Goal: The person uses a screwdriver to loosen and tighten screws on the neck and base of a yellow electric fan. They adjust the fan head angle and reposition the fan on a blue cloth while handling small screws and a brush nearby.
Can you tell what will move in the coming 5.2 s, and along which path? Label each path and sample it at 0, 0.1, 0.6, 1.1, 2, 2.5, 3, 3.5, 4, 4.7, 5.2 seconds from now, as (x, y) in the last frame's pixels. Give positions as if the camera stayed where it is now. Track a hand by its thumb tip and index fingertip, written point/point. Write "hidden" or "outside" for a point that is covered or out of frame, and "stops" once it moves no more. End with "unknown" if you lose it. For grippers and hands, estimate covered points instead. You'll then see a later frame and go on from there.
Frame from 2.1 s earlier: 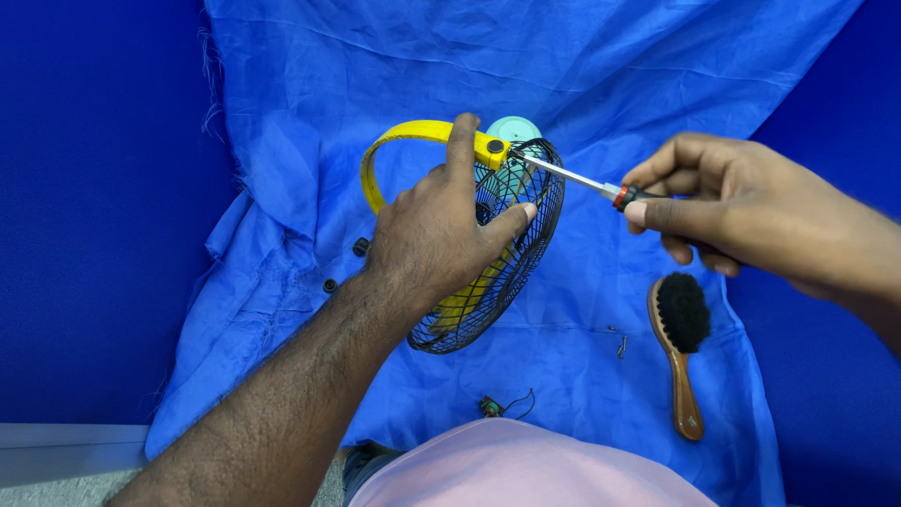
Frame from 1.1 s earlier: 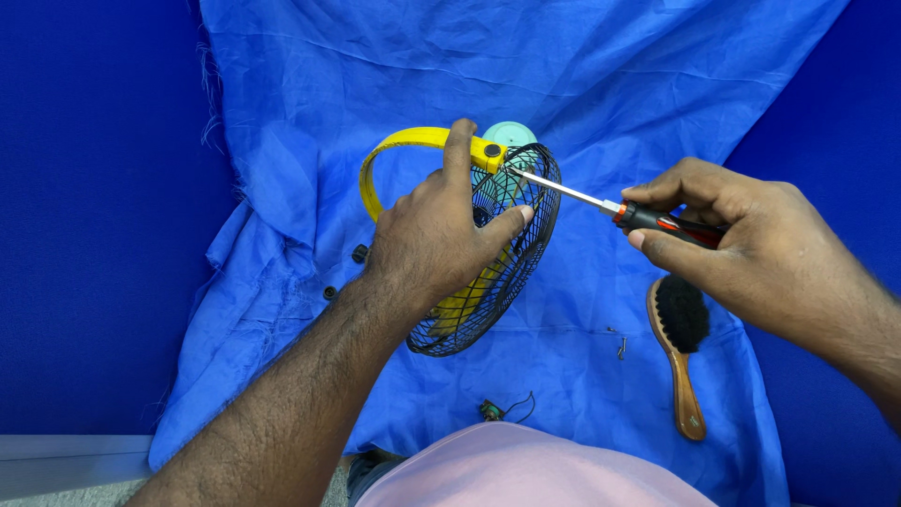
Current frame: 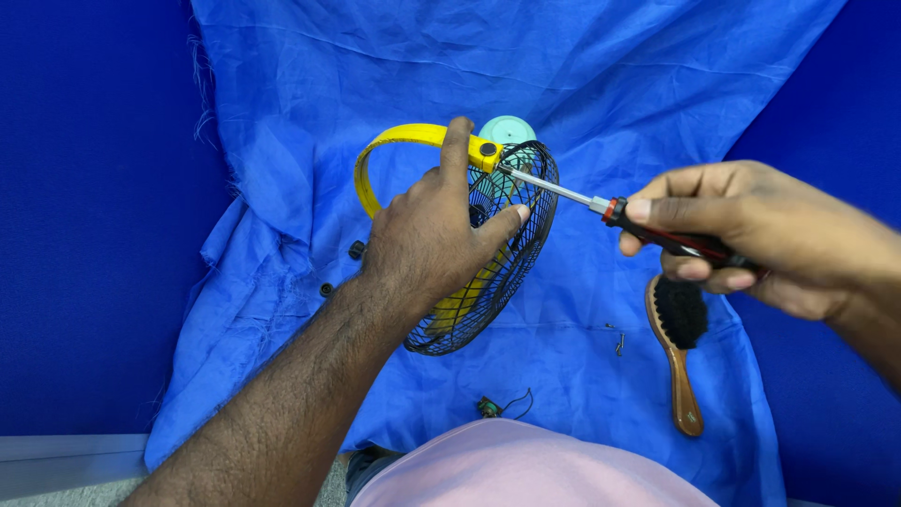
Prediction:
yellow electric fan with black wire cage: (466, 241) (466, 242) (465, 238) (466, 239) (462, 239) (463, 238) (460, 237) (461, 236) (460, 229) (491, 237) (503, 221)
screwdriver with red and black handle: (617, 213) (619, 215) (616, 205) (613, 203) (611, 200) (609, 194) (601, 197) (610, 207) (636, 182) (606, 331) (620, 326)
left hand: (520, 215)/(454, 119) (520, 216)/(454, 119) (522, 208)/(456, 109) (520, 209)/(455, 109) (518, 207)/(454, 110) (516, 205)/(451, 111) (518, 207)/(457, 108) (517, 207)/(458, 111) (512, 194)/(446, 101) (530, 300)/(464, 226) (486, 169)/(495, 169)
right hand: (644, 211)/(634, 236) (638, 207)/(626, 234) (640, 223)/(631, 210) (620, 239)/(631, 194) (618, 224)/(614, 192) (616, 208)/(612, 215) (583, 200)/(623, 241) (600, 180)/(628, 243) (624, 202)/(672, 230) (586, 311)/(558, 314) (605, 302)/(581, 304)

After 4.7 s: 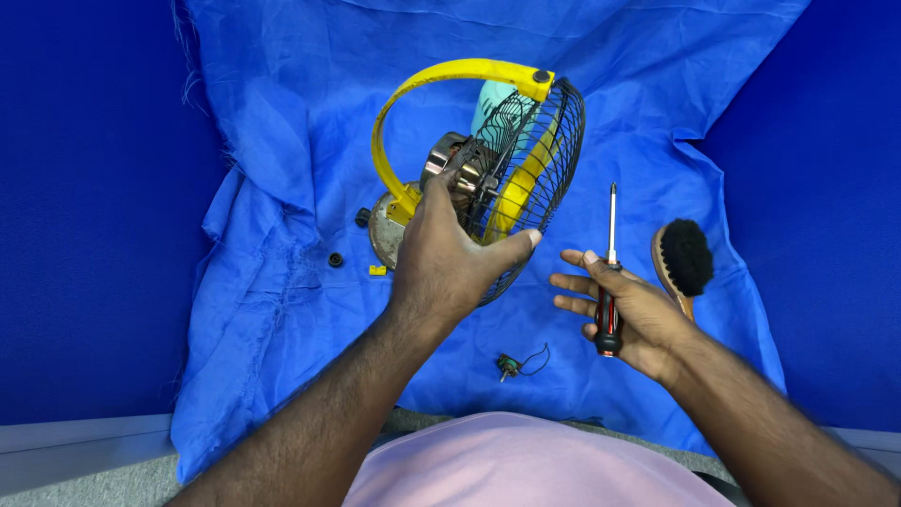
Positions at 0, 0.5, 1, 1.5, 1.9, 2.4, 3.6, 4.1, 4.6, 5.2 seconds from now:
yellow electric fan with black wire cage: (493, 176) (505, 149) (510, 151) (465, 178) (436, 191) (433, 188) (464, 186) (452, 184) (457, 190) (463, 193)
screwdriver with red and black handle: (610, 275) (624, 271) (663, 224) (608, 219) (571, 219) (549, 220) (581, 208) (556, 231) (550, 246) (549, 244)
left hand: (533, 239)/(465, 166) (488, 88)/(497, 95) (404, 61)/(441, 85) (337, 89)/(403, 119) (283, 129)/(373, 147) (312, 179)/(373, 205) (393, 172)/(424, 185) (388, 177)/(415, 188) (388, 180)/(415, 192) (400, 177)/(413, 200)
right hand: (589, 255)/(562, 261) (609, 246)/(584, 251) (666, 197)/(613, 207) (574, 218)/(573, 226) (539, 217)/(536, 220) (520, 214)/(522, 220) (547, 210)/(551, 209) (531, 243)/(534, 243) (516, 276)/(521, 260) (518, 260)/(523, 250)

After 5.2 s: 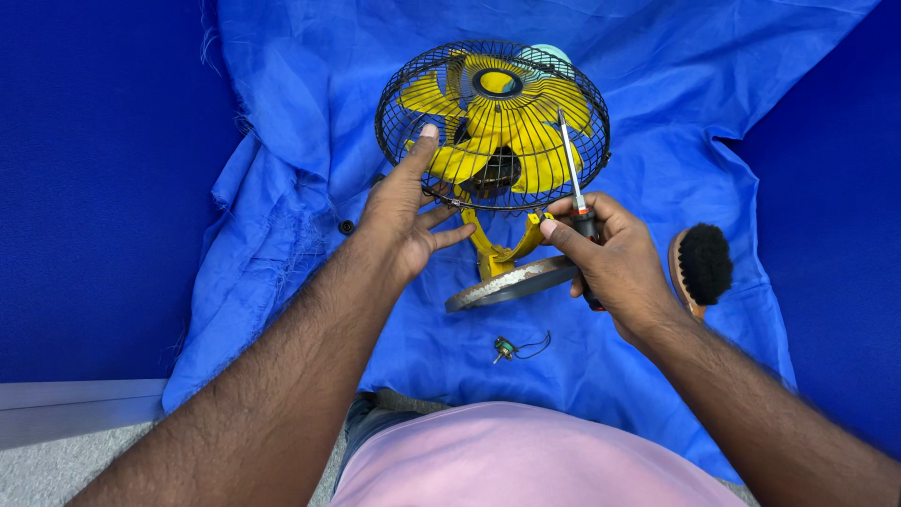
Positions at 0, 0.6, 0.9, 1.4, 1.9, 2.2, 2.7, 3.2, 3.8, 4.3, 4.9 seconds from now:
yellow electric fan with black wire cage: (494, 152) (509, 154) (509, 152) (497, 152) (487, 142) (489, 132) (489, 138) (494, 148) stops
screwdriver with red and black handle: (581, 211) (589, 217) (593, 217) (674, 164) (603, 47) (577, 46) (614, 132) (638, 174) (645, 174) (629, 192) (626, 208)
mint green plastic motor cover: (541, 75) (541, 75) (541, 75) (541, 75) (554, 56) (555, 44) (568, 108) (545, 156) stops
left hand: (430, 130)/(439, 158) (457, 158)/(450, 192) (466, 121)/(471, 155) (438, 137)/(459, 163) (408, 152)/(435, 169) (408, 152)/(440, 166) (413, 149)/(443, 166) (443, 136)/(462, 157) (446, 135)/(456, 153) (443, 136)/(446, 162) (418, 179)/(424, 203)
right hand: (547, 225)/(552, 216) (552, 228)/(561, 222) (555, 227)/(564, 221) (631, 162)/(638, 171) (587, 76)/(601, 40) (563, 62)/(591, 25) (571, 170)/(616, 120) (587, 202)/(625, 159) (603, 176)/(613, 164) (586, 200)/(598, 179) (587, 206)/(593, 194)

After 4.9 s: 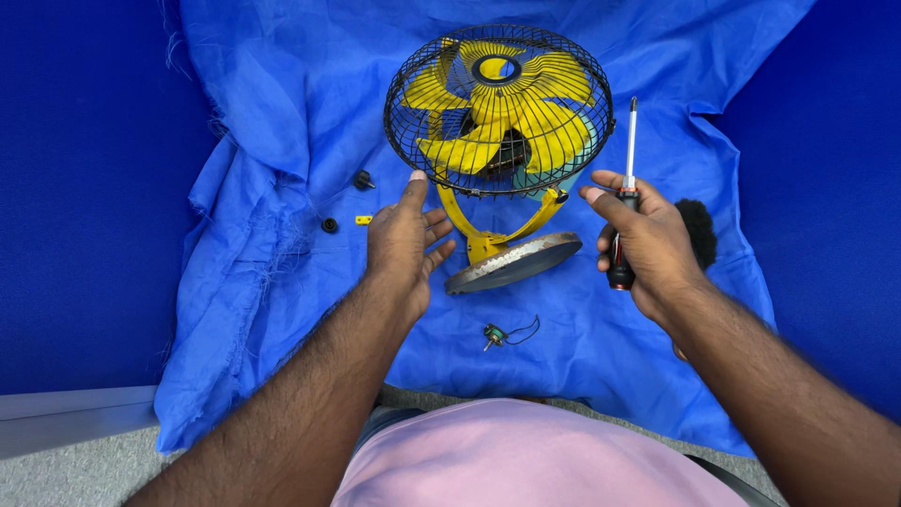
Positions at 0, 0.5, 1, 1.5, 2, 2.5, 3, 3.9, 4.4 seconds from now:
yellow electric fan with black wire cage: (500, 138) (502, 135) (523, 128) (530, 137) (540, 140) (529, 146) stops
screwdriver with red and black handle: (628, 194) (627, 189) (631, 176) (636, 197) (628, 199) (630, 193) (458, 251) (398, 237) (420, 207)
small yellow plastic clamp plate: (363, 220) (363, 220) (363, 220) (363, 220) (363, 220) (363, 220) (363, 220) (355, 236) (367, 210)
left hand: (419, 176)/(423, 201) (429, 135)/(431, 168) (476, 111)/(470, 146) (477, 143)/(475, 166) (485, 164)/(465, 185) (426, 211)/(432, 232) (346, 264)/(340, 244) (351, 242)/(346, 222) (362, 217)/(365, 200)
right hand: (589, 195)/(593, 182) (588, 183)/(594, 171) (584, 192)/(602, 156) (593, 212)/(607, 178) (591, 211)/(602, 180) (598, 214)/(603, 177) (423, 266)/(415, 252) (374, 246)/(374, 225) (391, 210)/(388, 192)

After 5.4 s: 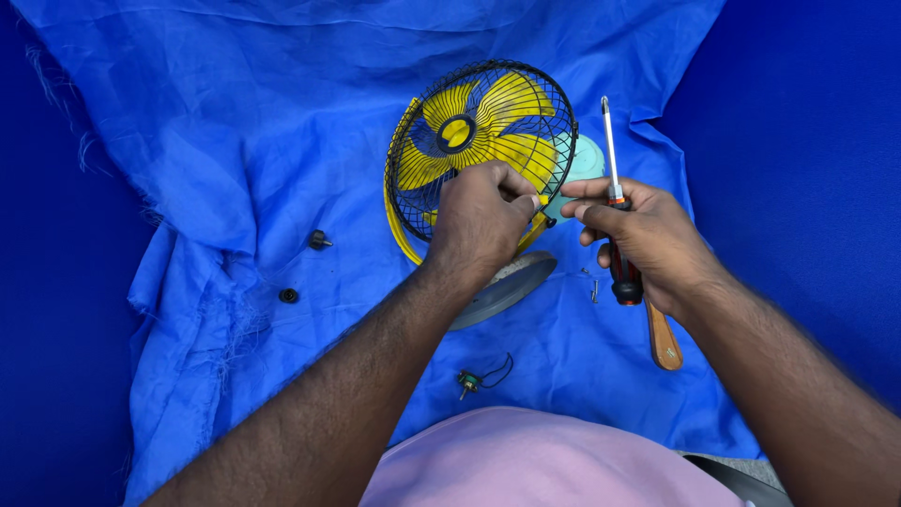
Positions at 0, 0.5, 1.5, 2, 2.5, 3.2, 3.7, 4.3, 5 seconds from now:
yellow electric fan with black wire cage: (481, 176) (481, 176) (492, 160) (479, 171) (479, 171) (452, 166) (443, 171) (437, 173) (431, 179)
screwdriver with red and black handle: (617, 201) (614, 207) (602, 217) (584, 228) (574, 228) (545, 228) (534, 233) (522, 241) (521, 249)
small yellow plastic clamp plate: (542, 200) (547, 203) (557, 209) (541, 214) (532, 212) (494, 217) (479, 226) (474, 230) (467, 234)
left hand: (536, 199)/(528, 197) (564, 208)/(559, 212) (549, 223)/(557, 199) (472, 221)/(414, 227) (449, 250)/(408, 262) (414, 270)/(416, 267) (410, 198)/(421, 221) (460, 218)/(447, 223) (455, 228)/(410, 248)
right hand: (577, 209)/(564, 196) (576, 212)/(571, 210) (576, 207)/(568, 209) (555, 208)/(546, 222) (544, 206)/(537, 219) (508, 208)/(514, 211) (490, 219)/(507, 218) (480, 224)/(493, 224) (481, 221)/(477, 230)

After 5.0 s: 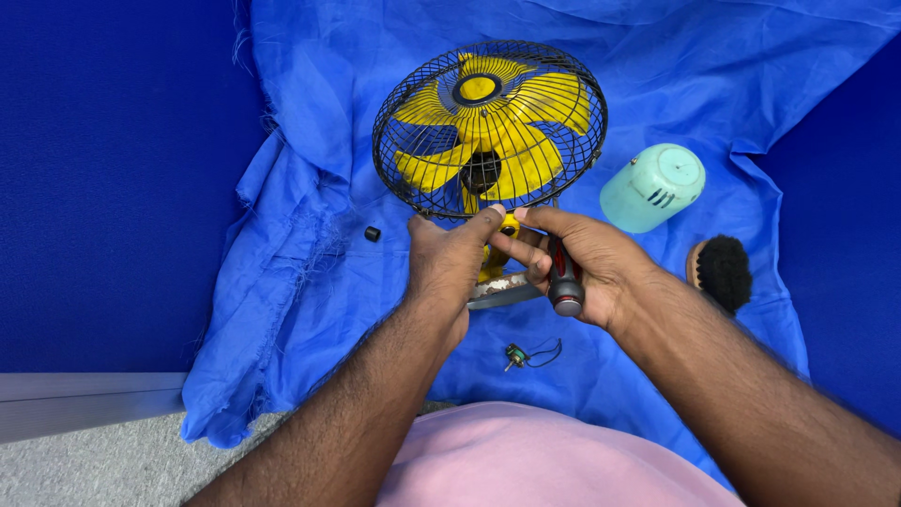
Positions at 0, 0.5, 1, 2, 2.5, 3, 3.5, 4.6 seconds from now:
screwdriver with red and black handle: (559, 253) (564, 257) (620, 256) (607, 314) stops
small metal screw: hidden hidden hidden (650, 300) (649, 302) (650, 270) (542, 199) (531, 221)
left hand: (495, 213)/(448, 221) (504, 214)/(515, 245) (502, 212)/(507, 235) (502, 208)/(511, 241) (502, 212)/(519, 240) (511, 216)/(524, 247) (514, 218)/(528, 247) (519, 214)/(529, 248)
right hand: (526, 213)/(520, 221) (527, 217)/(520, 227) (607, 264)/(600, 243) (653, 298)/(664, 284) (651, 307)/(658, 297) (649, 271)/(657, 264) (551, 209)/(554, 193) (540, 231)/(537, 219)

